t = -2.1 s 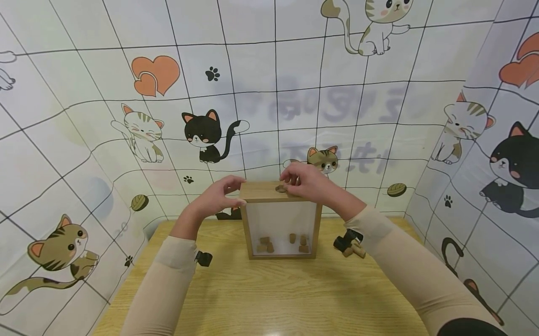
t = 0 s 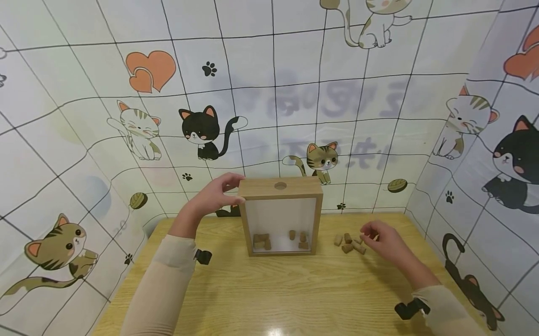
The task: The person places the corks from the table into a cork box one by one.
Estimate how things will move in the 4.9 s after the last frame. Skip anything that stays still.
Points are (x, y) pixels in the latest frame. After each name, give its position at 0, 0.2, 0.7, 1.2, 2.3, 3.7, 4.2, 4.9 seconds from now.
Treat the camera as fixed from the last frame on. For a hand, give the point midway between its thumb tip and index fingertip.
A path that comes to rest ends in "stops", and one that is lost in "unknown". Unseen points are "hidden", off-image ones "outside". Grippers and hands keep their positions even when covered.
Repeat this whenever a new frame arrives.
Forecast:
pale cork: (360, 248) (360, 248) (359, 247) (358, 247) (358, 234) (349, 223) (346, 204) (338, 181)
right hand: (365, 235) (366, 239) (362, 246) (360, 248) (359, 233) (353, 225) (351, 205) (342, 183)

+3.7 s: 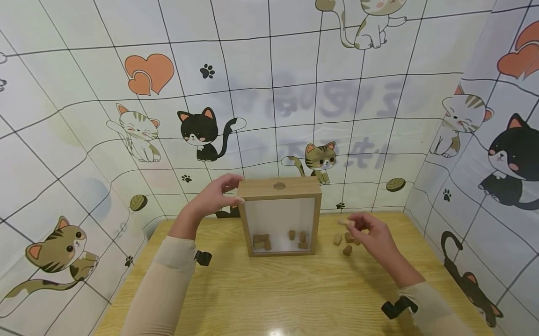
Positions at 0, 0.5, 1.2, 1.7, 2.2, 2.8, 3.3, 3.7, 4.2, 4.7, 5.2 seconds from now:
pale cork: (347, 222) (344, 203) (336, 181) (321, 176) (305, 176) (288, 178) (281, 182) (280, 182) (280, 184) (284, 236) (284, 236)
right hand: (351, 224) (349, 204) (340, 183) (326, 178) (307, 177) (295, 177) (286, 177) (283, 180) (283, 182) (288, 183) (314, 184)

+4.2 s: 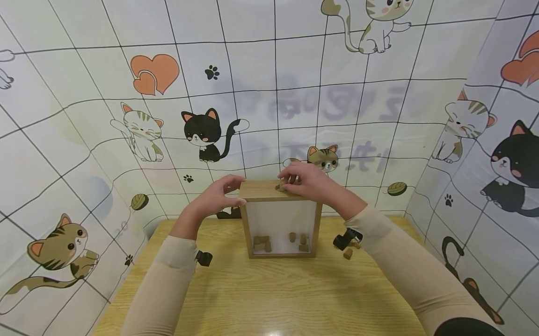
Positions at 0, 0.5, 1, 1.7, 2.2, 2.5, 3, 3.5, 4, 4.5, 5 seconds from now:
pale cork: (282, 186) (285, 239) stops
right hand: (285, 184) (290, 185) (316, 187) (345, 211) (352, 231) (353, 240) (351, 248) (350, 252) (350, 255) stops

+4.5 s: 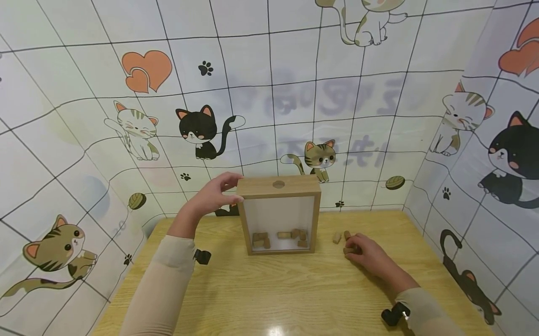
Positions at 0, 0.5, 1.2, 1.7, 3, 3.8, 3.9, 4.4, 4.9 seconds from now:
brown cork: (348, 250) (348, 250) (346, 243) (345, 231) (342, 198) (323, 177) (320, 176) (304, 177) (291, 178)
right hand: (349, 252) (348, 252) (346, 245) (345, 232) (347, 199) (329, 179) (325, 177) (308, 178) (295, 178)

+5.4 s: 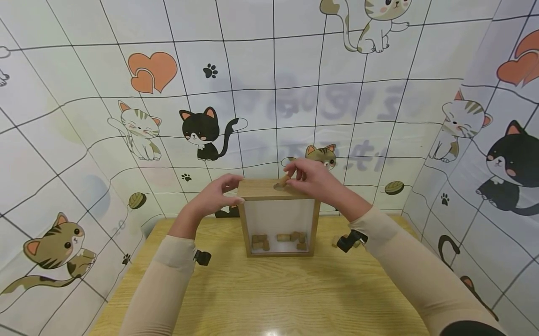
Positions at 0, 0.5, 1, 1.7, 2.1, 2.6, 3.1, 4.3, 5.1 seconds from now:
brown cork: (284, 181) (280, 183) (280, 184) (273, 244) stops
right hand: (290, 179) (285, 181) (284, 183) (298, 184) (323, 190) (350, 202) (358, 222) (357, 242) (356, 244)

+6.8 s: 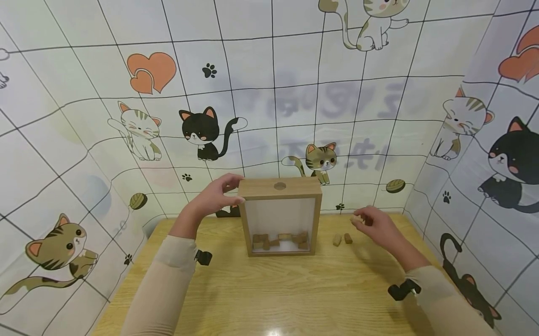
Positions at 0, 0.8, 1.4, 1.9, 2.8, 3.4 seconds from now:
light tan cork: (356, 219) (341, 187) (321, 179) (306, 176) (293, 180) (300, 171)
right hand: (356, 219) (342, 188) (324, 182) (309, 177) (297, 175) (301, 170)

